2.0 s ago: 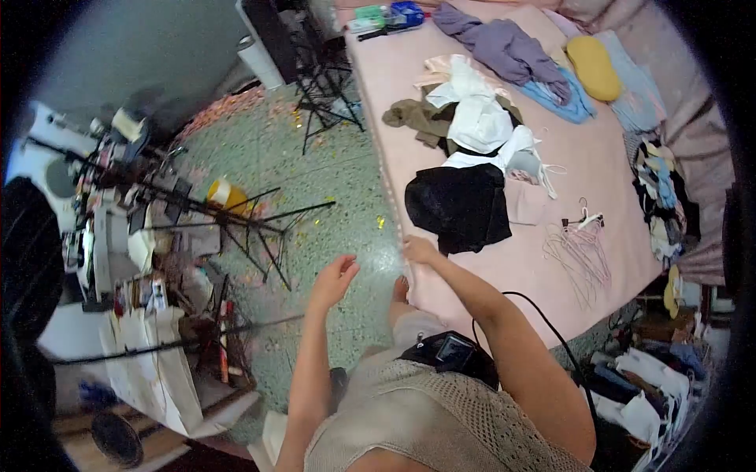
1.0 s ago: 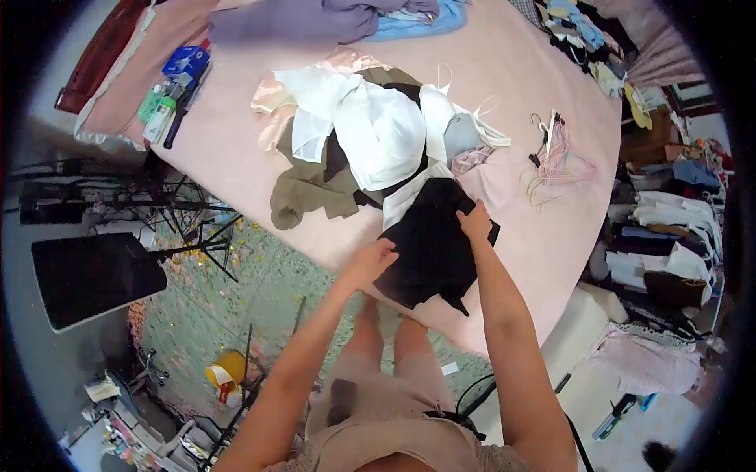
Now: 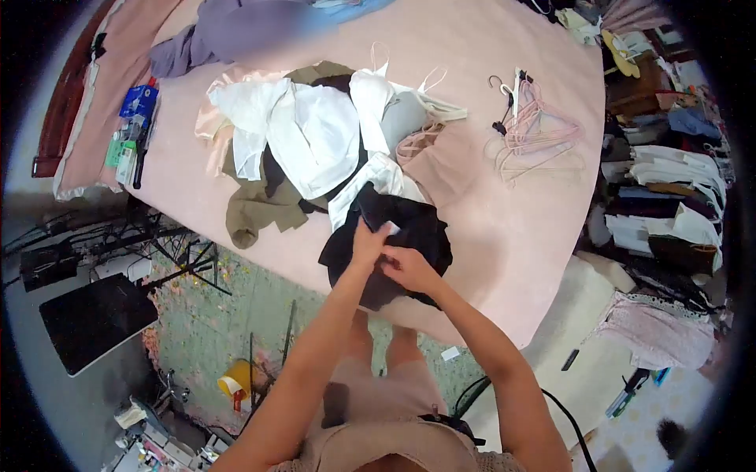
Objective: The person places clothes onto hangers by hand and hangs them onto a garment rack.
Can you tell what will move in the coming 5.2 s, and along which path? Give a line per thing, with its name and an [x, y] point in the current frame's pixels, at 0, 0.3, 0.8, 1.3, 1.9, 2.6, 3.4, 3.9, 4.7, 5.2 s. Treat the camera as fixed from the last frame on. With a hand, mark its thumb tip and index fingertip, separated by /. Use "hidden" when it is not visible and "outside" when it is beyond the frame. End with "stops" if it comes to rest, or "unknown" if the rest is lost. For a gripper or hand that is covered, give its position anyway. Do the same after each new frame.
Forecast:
black skirt: [390, 236] [374, 244] [355, 230] [379, 223] [420, 222] [399, 158] [412, 244] [424, 225] [434, 234] [437, 249]
black clip hanger: [509, 103] [509, 103] [509, 103] [509, 103] [509, 103] [509, 103] [509, 103] [510, 101] [460, 92] [455, 156]
white plastic hanger: [516, 96] [516, 96] [516, 96] [516, 96] [516, 96] [516, 96] [516, 96] [516, 96] [452, 81] [447, 88]
left hand: [389, 220]/[378, 213] [340, 212]/[348, 211] [282, 218]/[299, 206] [285, 195]/[287, 186] [378, 189]/[374, 197] [217, 134]/[192, 140] [369, 183]/[364, 184] [388, 189]/[383, 192] [406, 198]/[398, 200] [436, 205]/[430, 179]
right hand: [383, 266]/[379, 253] [411, 235]/[408, 228] [419, 236]/[414, 222] [472, 192]/[473, 202] [456, 247]/[470, 225] [575, 148]/[587, 134] [483, 198]/[488, 195] [484, 130]/[494, 120] [492, 109]/[488, 107] [489, 169]/[475, 154]

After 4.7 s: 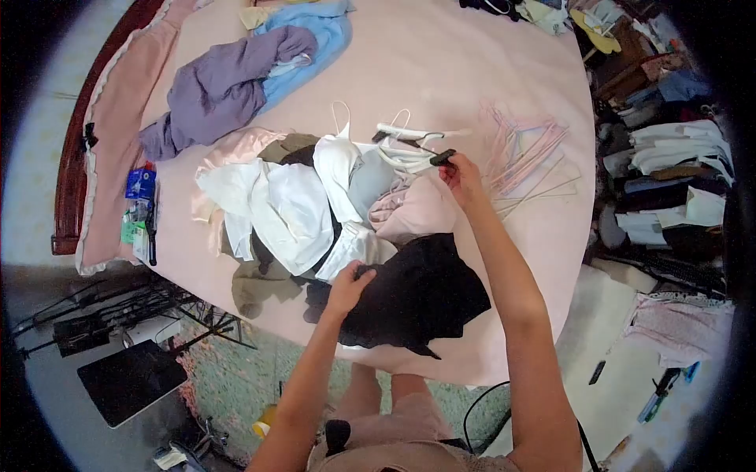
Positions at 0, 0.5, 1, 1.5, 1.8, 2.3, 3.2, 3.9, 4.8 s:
black skirt: [413, 295] [409, 338] [374, 447] outside outside outside outside outside outside
black clip hanger: [413, 146] [396, 254] [334, 436] outside outside outside outside [242, 462] outside
left hand: [374, 272]/[369, 272] [389, 287]/[380, 262] [383, 365]/[385, 349] [320, 447]/[308, 437] [285, 466]/[288, 458] outside/[290, 470] outside/[258, 450] [146, 412]/[156, 395] outside/[337, 470]
right hand: [450, 157]/[446, 156] [434, 246]/[420, 230] [370, 392]/[364, 370] outside/[367, 471] outside outside outside [417, 442]/[420, 426] outside

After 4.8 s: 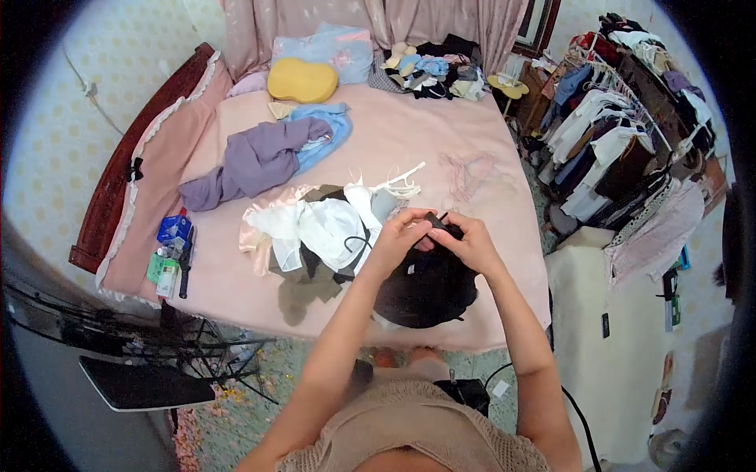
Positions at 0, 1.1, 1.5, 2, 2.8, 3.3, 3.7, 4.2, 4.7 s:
black skirt: [428, 289] [431, 276] [436, 277] [486, 289] [493, 285] [500, 269] stops
black clip hanger: [384, 245] [380, 247] [386, 249] [499, 267] [501, 246] [496, 232] stops
white plastic hanger: [398, 178] [398, 178] [398, 178] [398, 178] [398, 178] [398, 178] [398, 178] [414, 184] [418, 170]
left hand: [427, 223]/[433, 215] [419, 216]/[417, 216] [436, 220]/[433, 220] [497, 247]/[504, 231] [426, 228]/[427, 231] [402, 233]/[393, 228] [404, 239]/[399, 235] [404, 238]/[397, 242] [405, 217]/[398, 207]
right hand: [432, 235]/[437, 232] [447, 234]/[450, 236] [451, 227]/[453, 230] [528, 254]/[528, 266] [522, 241]/[530, 248] [447, 229]/[451, 219] [416, 195]/[415, 184] [417, 193]/[415, 190] [419, 178]/[416, 175]

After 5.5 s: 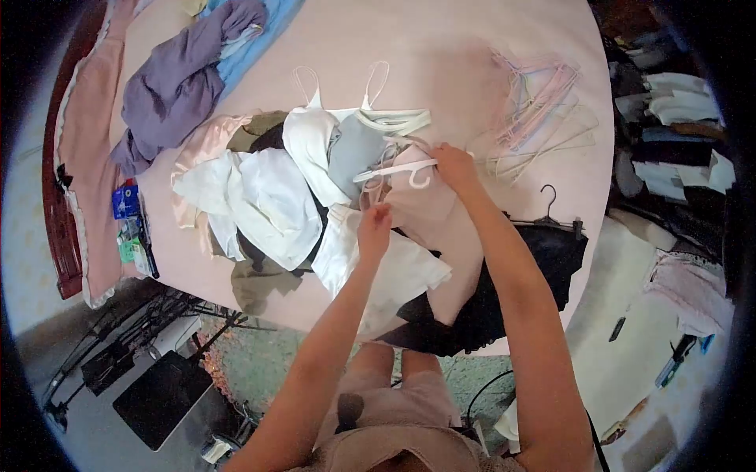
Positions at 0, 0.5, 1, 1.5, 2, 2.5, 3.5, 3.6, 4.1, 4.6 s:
white plastic hanger: [413, 166] [426, 171] [414, 187] [412, 218] [472, 221] [486, 214] outside outside outside outside
pink bra: [419, 198] [400, 190] [417, 186] [423, 190] [427, 203] [443, 305] [255, 435] [253, 440] [298, 464] [298, 471]
left hand: [389, 215]/[388, 206] [432, 229]/[433, 219] [387, 209]/[385, 195] [402, 223]/[390, 202] [431, 213]/[427, 206] [378, 359]/[397, 348] [153, 423]/[151, 398] [153, 426]/[151, 405] outside outside
right hand: [439, 162]/[436, 155] [421, 180]/[421, 184] [420, 213]/[420, 206] [425, 244]/[428, 243] [470, 250]/[455, 253] [482, 253]/[470, 245] outside outside outside outside

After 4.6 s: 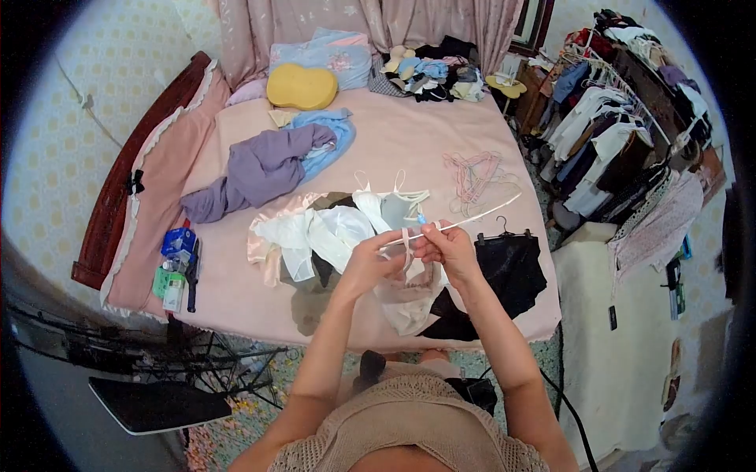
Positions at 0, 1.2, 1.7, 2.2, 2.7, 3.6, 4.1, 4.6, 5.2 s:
white plastic hanger: [452, 225] [427, 190] [422, 227] [419, 221] [422, 215] [472, 234] [467, 219] [463, 216] [465, 212]
pink bra: [413, 281] [410, 252] [425, 259] [407, 261] [416, 249] [470, 239] [455, 234] [452, 233] [453, 228]
grey bra with white straps: [399, 210] [399, 210] [399, 210] [399, 210] [399, 210] [399, 210] [402, 209] [404, 223] [411, 221]
left hand: [403, 257]/[408, 235] [377, 220]/[382, 219] [366, 237]/[367, 237] [367, 232]/[367, 231] [367, 225]/[367, 224] [442, 233]/[442, 234] [411, 210]/[404, 209] [398, 208]/[389, 207] [409, 219]/[401, 220]
right hand: [426, 224]/[422, 234] [443, 216]/[434, 211] [490, 193]/[472, 192] [461, 219]/[449, 223] [490, 209]/[479, 215] [493, 239]/[498, 238] [490, 226]/[492, 224] stops

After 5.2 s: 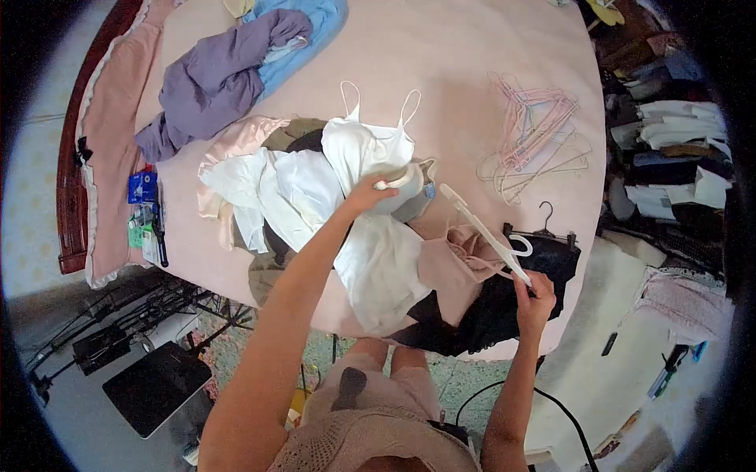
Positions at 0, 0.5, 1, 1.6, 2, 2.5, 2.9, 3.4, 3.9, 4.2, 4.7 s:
white plastic hanger: [490, 238] [518, 275] [578, 343] [596, 379] [600, 389] [521, 449] [527, 465] [615, 446] [490, 452] [493, 442] outside
pink bra: [458, 262] [494, 295] [540, 367] [510, 413] [551, 410] [471, 466] outside [536, 462] [487, 455] [481, 450] [464, 471]
grey bra with white straps: [408, 191] [373, 289] [361, 339] [383, 393] [343, 438] [368, 460] outside outside outside outside outside
left hand: [400, 197]/[392, 187] [365, 242]/[371, 245] [356, 324]/[341, 301] [356, 366]/[381, 353] [345, 422]/[373, 372] [276, 455]/[286, 432] outside outside outside outside outside
right hand: [517, 276]/[522, 274] [539, 330]/[545, 325] [577, 388]/[585, 379] [595, 413]/[602, 400] [600, 420]/[608, 409] [553, 461]/[558, 451] outside/[558, 462] [601, 459]/[612, 448] [542, 452]/[552, 447] [539, 447]/[549, 444] [539, 466]/[548, 466]

